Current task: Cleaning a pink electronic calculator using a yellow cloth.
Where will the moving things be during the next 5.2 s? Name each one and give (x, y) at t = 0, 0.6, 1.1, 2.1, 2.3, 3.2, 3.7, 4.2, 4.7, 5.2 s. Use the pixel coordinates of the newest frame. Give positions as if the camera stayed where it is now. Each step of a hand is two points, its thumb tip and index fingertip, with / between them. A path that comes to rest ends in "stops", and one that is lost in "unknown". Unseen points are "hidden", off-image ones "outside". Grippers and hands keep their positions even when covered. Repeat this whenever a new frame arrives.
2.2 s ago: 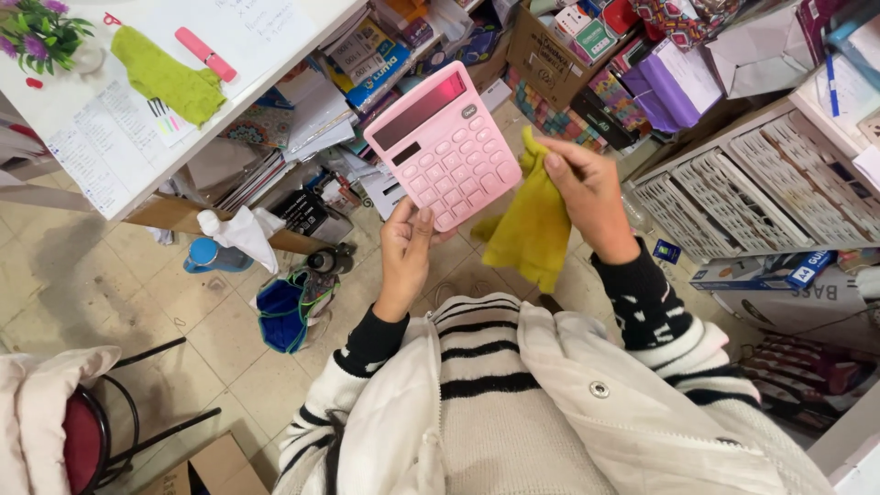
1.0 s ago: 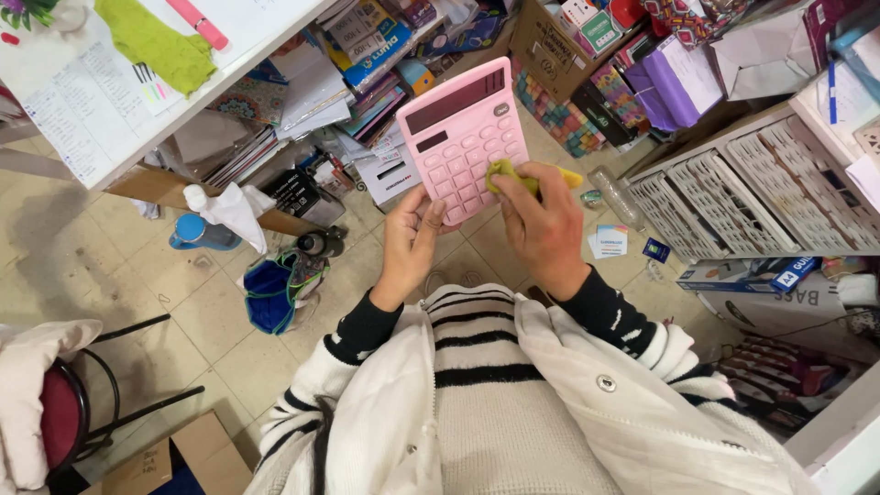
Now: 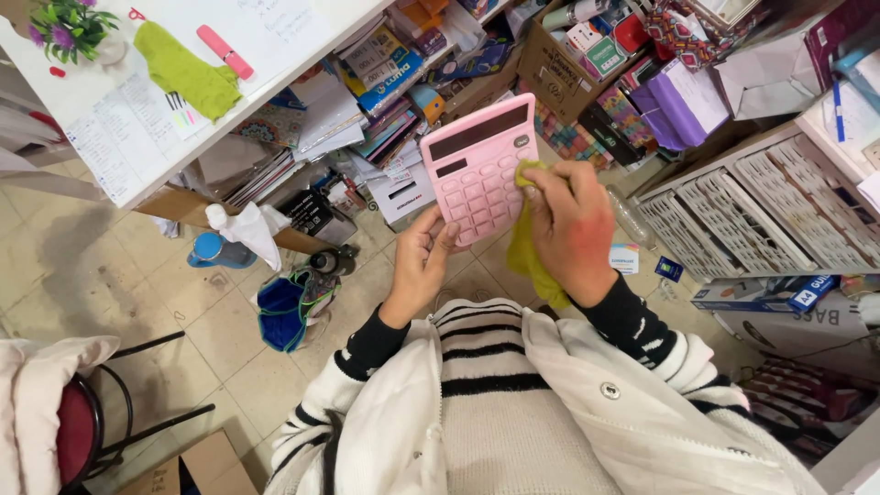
pink calculator: (481, 169) (489, 174) (494, 180) (497, 160) (464, 150) (494, 148) (477, 143) (440, 103) (455, 94) (467, 116)
yellow cleaning cloth: (529, 245) (523, 249) (520, 259) (538, 299) (557, 291) (577, 153) (535, 131) (468, 128) (477, 94) (515, 95)
left hand: (454, 224)/(460, 200) (462, 228)/(468, 208) (470, 234)/(475, 213) (476, 214)/(482, 197) (454, 206)/(457, 187) (463, 206)/(466, 168) (448, 196)/(454, 163) (420, 150)/(420, 112) (430, 141)/(436, 100) (437, 165)/(443, 123)
right hand: (529, 189)/(531, 174) (517, 190)/(517, 176) (510, 197)/(508, 184) (524, 248)/(517, 229) (553, 241)/(545, 222) (584, 155)/(581, 128) (489, 158)/(482, 135) (468, 94)/(462, 67) (472, 100)/(466, 75) (475, 135)/(463, 112)

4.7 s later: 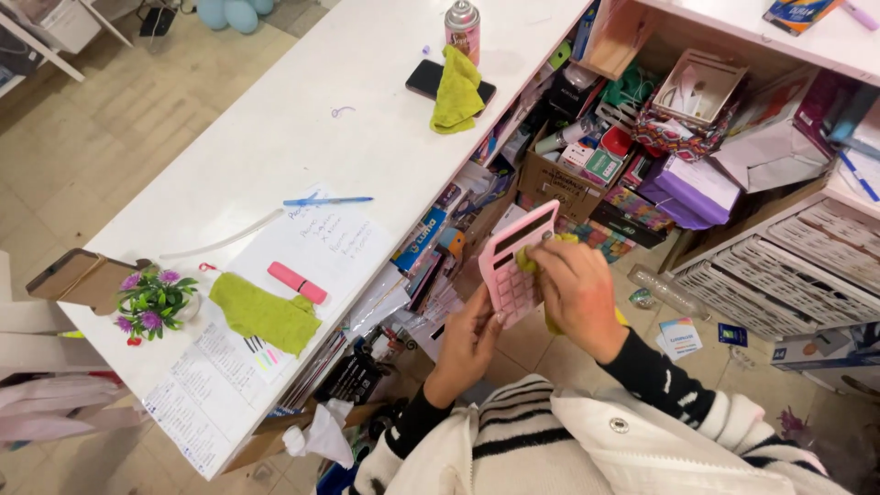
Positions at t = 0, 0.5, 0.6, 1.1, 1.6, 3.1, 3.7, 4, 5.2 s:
pink calculator: (514, 264) (536, 286) (539, 285) (551, 305) (561, 306) (516, 296) (545, 313) (541, 321) (545, 327)
yellow cleaning cloth: (545, 268) (590, 268) (587, 282) (611, 304) (622, 378) (603, 383) (615, 324) (604, 320) (607, 308)
left hand: (502, 314)/(496, 272) (518, 340)/(513, 296) (520, 346)/(514, 302) (531, 366)/(524, 326) (532, 370)/(521, 323) (497, 353)/(485, 309) (518, 370)/(514, 325) (522, 374)/(524, 328) (540, 380)/(539, 338)
right hand: (539, 273)/(531, 255) (555, 309)/(542, 295) (550, 326)/(531, 310) (563, 343)/(548, 329) (621, 304)/(611, 288) (596, 326)/(588, 306) (605, 305)/(614, 278) (596, 304)/(598, 279) (546, 342)/(537, 328)

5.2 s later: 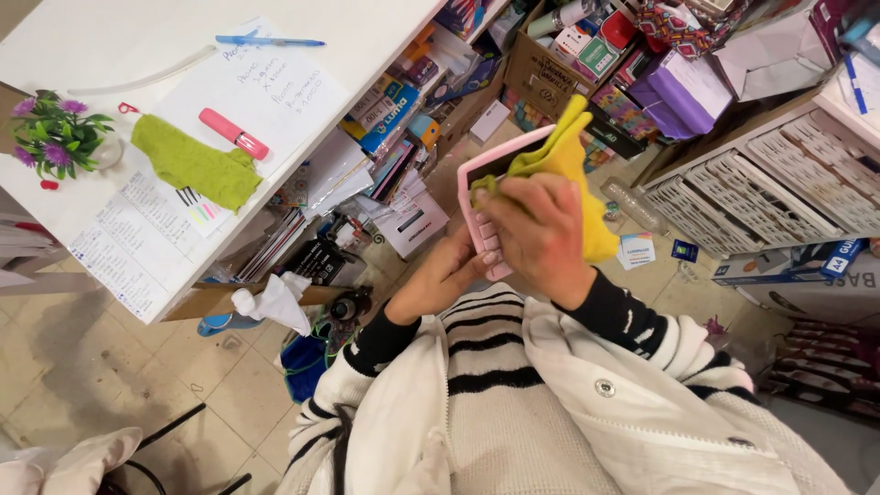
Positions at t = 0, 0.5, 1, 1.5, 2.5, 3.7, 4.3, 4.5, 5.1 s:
pink calculator: (505, 201) (504, 202) (513, 215) (503, 205) (491, 201) (551, 178) (576, 172) (595, 166) (593, 177)
yellow cleaning cloth: (568, 172) (573, 130) (583, 134) (569, 137) (555, 162) (626, 209) (654, 272) (749, 206) (641, 285)
left hand: (491, 251)/(497, 213) (495, 257)/(504, 225) (503, 265)/(516, 237) (494, 260)/(504, 236) (476, 255)/(484, 225) (545, 236)/(545, 215) (556, 225)/(559, 205) (568, 219)/(577, 200) (568, 239)/(579, 213)
right hand: (500, 208)/(491, 189) (535, 179)/(524, 157) (522, 180)/(516, 157) (509, 181)/(506, 158) (535, 177)/(532, 155) (605, 240)/(598, 213) (649, 235)/(658, 210) (710, 227)/(721, 210) (666, 233)/(672, 209)

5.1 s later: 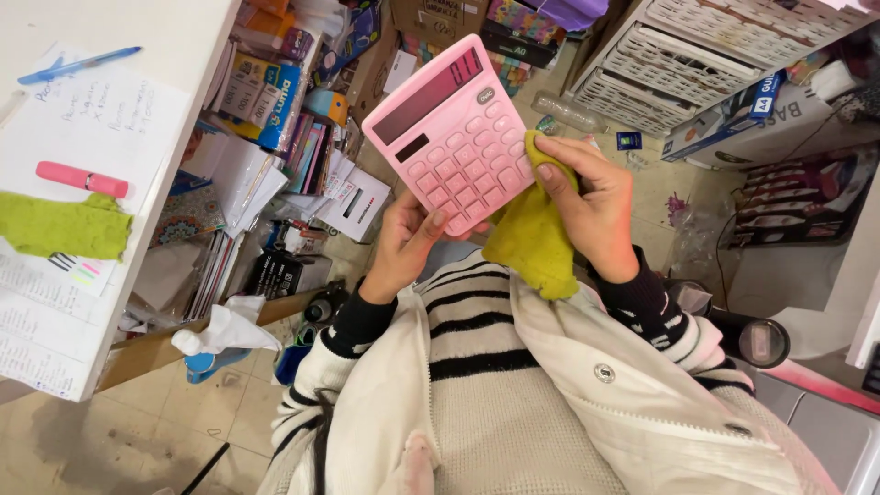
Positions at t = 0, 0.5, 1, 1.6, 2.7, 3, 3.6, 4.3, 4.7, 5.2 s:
pink calculator: (450, 138) (424, 146) (419, 146) (401, 145) (385, 153) (376, 158) (366, 166) (361, 168) (360, 168) (352, 167)
yellow cleaning cloth: (533, 231) (511, 226) (514, 221) (513, 210) (501, 212) (496, 215) (490, 223) (487, 226) stops
left hand: (444, 210)/(455, 177) (436, 217)/(445, 182) (417, 216)/(430, 185) (404, 218)/(416, 183) (399, 229)/(405, 191) (391, 233)/(394, 192) (380, 240)/(386, 200) (372, 239)/(374, 197) stops
right hand: (540, 170)/(537, 144) (518, 158)/(518, 141) (524, 162)/(521, 148) (530, 155)/(526, 142) (490, 165)/(482, 139) (480, 168)/(471, 144) (472, 168)/(459, 155) (466, 174)/(451, 161) stops

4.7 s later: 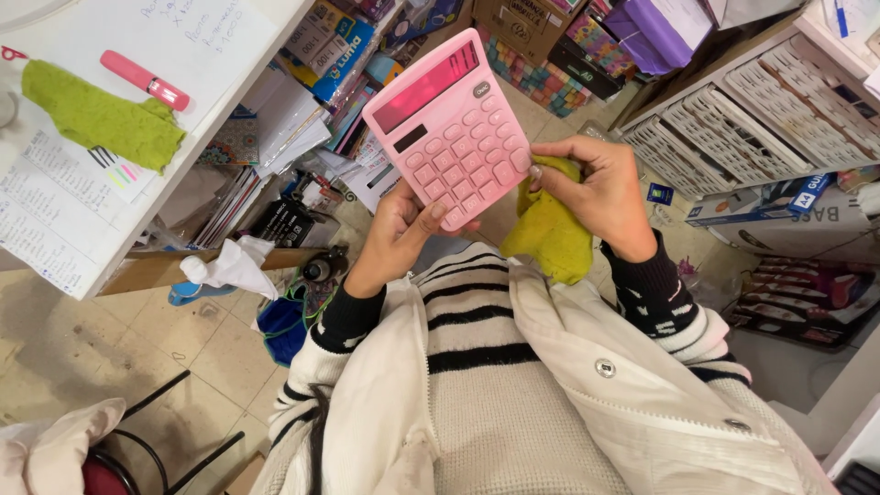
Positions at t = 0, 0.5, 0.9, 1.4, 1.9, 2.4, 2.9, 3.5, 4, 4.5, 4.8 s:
pink calculator: (450, 131) (444, 126) (445, 126) (447, 128) (435, 128) (434, 130) (433, 135) (390, 173) (391, 164) (391, 172) (388, 172)
yellow cleaning cloth: (550, 224) (547, 223) (546, 222) (541, 225) (528, 228) (528, 226) (527, 229) (510, 249) (501, 238) (489, 213) (483, 189)
left hand: (443, 204)/(452, 168) (438, 204)/(448, 164) (441, 204)/(450, 165) (443, 207)/(449, 168) (432, 207)/(438, 168) (431, 210)/(438, 171) (428, 216)/(434, 173) (338, 251)/(433, 136) (304, 203)/(422, 131) (330, 200)/(421, 139) (332, 204)/(419, 138)
right hand: (539, 172)/(533, 151) (543, 170)/(533, 149) (540, 166)/(533, 147) (547, 162)/(536, 149) (531, 170)/(524, 150) (532, 166)/(523, 152) (521, 177)/(519, 160) (506, 199)/(500, 191) (497, 224)/(484, 214) (480, 237)/(459, 227) (470, 245)/(451, 242)

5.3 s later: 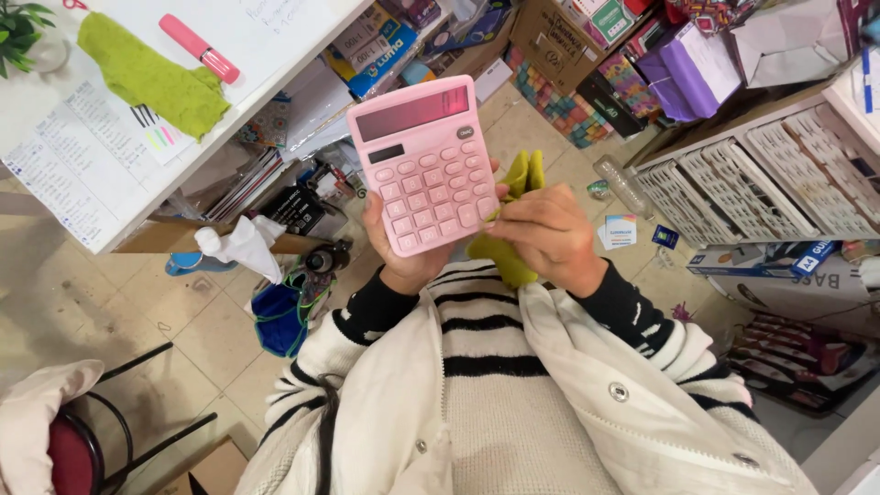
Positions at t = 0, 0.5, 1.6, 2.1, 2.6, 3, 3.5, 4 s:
pink calculator: (425, 165) (416, 157) (466, 177) outside outside outside outside outside
yellow cleaning cloth: (512, 227) (517, 227) (500, 221) outside outside outside outside outside
left hand: (365, 189)/(454, 133) (353, 193)/(450, 125) (413, 213)/(464, 173) outside outside outside outside outside
right hand: (506, 231)/(490, 230) (522, 225)/(513, 218) (526, 113)/(516, 96) outside outside outside outside outside

